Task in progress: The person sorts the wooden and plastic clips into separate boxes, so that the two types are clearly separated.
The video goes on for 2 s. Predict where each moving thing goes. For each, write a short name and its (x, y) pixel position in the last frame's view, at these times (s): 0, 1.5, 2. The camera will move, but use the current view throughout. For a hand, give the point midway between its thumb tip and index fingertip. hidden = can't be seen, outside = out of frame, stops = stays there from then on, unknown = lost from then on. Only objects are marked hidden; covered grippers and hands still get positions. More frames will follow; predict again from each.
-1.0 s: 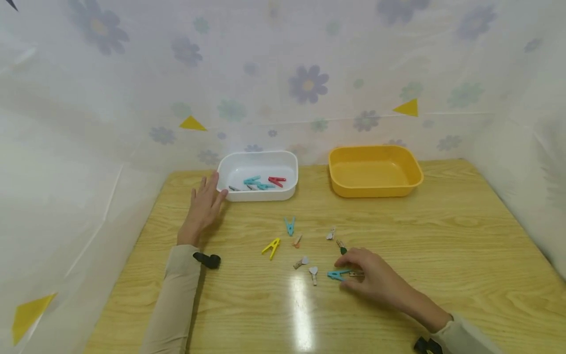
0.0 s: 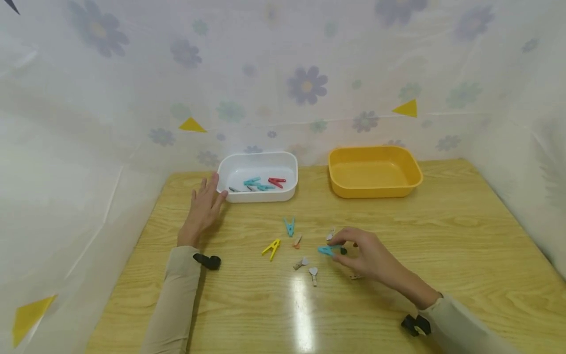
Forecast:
light blue plastic clip: (329, 251) (298, 198) (287, 182)
right hand: (332, 253) (302, 199) (292, 183)

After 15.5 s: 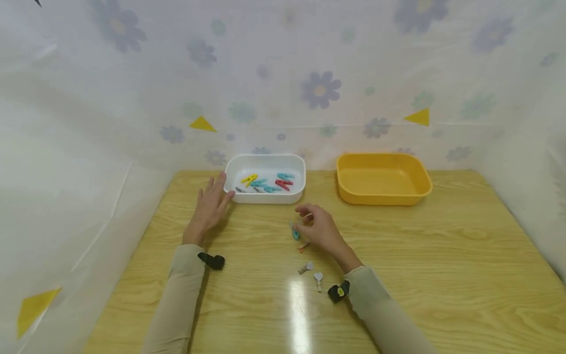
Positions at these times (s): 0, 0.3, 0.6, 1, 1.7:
right hand: (297, 219) (298, 226) stops

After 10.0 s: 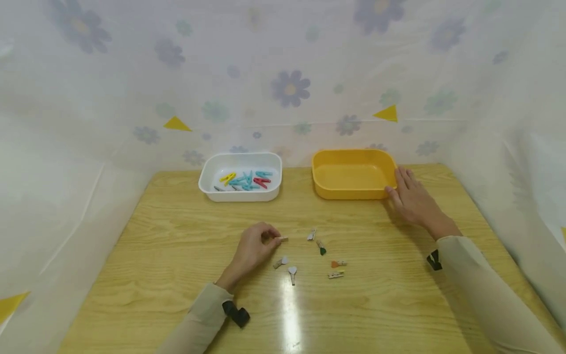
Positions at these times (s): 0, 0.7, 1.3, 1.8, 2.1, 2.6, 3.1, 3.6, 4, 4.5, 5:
small wooden clip with orange decoration: (281, 239) (290, 227) (301, 211) (310, 193) (311, 187) (317, 176) (328, 172) (330, 172) (331, 173) (330, 187) (330, 187)
left hand: (283, 239) (291, 228) (302, 210) (310, 194) (314, 186) (319, 176) (331, 171) stops

